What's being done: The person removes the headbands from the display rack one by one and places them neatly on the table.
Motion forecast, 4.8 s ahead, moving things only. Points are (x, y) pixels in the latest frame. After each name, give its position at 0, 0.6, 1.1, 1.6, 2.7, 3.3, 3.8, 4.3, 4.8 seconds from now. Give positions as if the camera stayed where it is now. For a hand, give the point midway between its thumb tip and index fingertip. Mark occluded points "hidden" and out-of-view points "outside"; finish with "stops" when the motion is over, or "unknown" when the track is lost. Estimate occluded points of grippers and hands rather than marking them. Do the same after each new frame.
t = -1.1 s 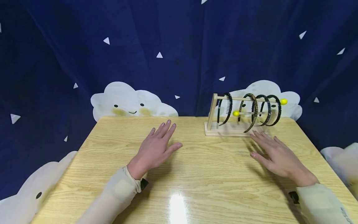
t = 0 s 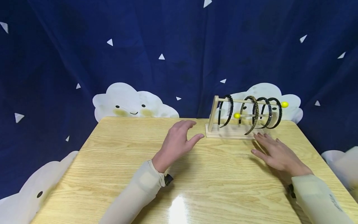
black toothed headband: (227, 110) (227, 110) (227, 110) (227, 110) (227, 110) (227, 108) (227, 107) (228, 105) (231, 101)
left hand: (201, 129) (216, 125) (224, 119) (227, 115) (234, 112) (232, 112) (233, 111) (233, 109) (234, 107)

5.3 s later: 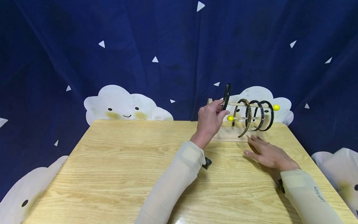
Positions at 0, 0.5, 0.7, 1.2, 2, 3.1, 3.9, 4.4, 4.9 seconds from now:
black toothed headband: (226, 98) (226, 93) (226, 92) (225, 89) (227, 88) (225, 118) (226, 136) (228, 144) (227, 146)
left hand: (228, 106) (227, 103) (226, 102) (225, 100) (221, 101) (211, 124) (213, 138) (214, 144) unknown

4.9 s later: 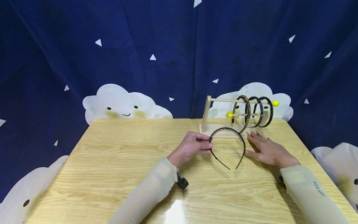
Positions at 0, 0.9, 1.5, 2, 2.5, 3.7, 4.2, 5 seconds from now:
black toothed headband: (227, 144) (226, 147) (226, 149) (226, 149) stops

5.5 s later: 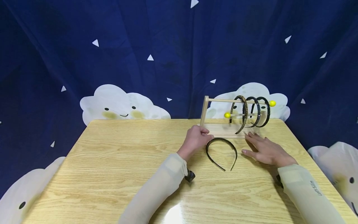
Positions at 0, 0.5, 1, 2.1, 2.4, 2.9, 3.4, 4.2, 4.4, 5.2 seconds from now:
brown tortoiseshell toothed headband: (240, 112) (240, 112) (240, 112) (240, 112) (240, 112) (240, 111) (241, 110) (242, 108) (242, 108) (245, 103)
left hand: (213, 135) (222, 125) (232, 119) (245, 111) (247, 112) (248, 111) (249, 111) (248, 111) (249, 111) (251, 107)

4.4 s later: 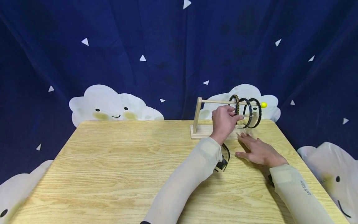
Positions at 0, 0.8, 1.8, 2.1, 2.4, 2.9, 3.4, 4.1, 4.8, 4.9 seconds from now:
brown tortoiseshell toothed headband: (234, 109) (238, 104) (238, 99) (238, 96) (237, 93) (233, 90) (230, 91) (225, 96) (221, 102) (220, 104)
left hand: (241, 112) (243, 108) (243, 102) (242, 99) (239, 97) (233, 97) (223, 99) (213, 103) (205, 107) (204, 108)

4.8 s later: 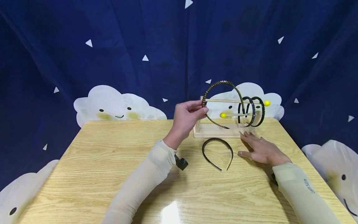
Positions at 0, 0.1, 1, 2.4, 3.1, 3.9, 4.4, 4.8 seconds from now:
brown tortoiseshell toothed headband: (223, 101) (222, 102) (214, 114) (195, 129) (188, 137) (185, 142) (185, 146) (184, 148)
left hand: (207, 106) (206, 107) (196, 116) (179, 128) (173, 131) (172, 136) (172, 139) (172, 140)

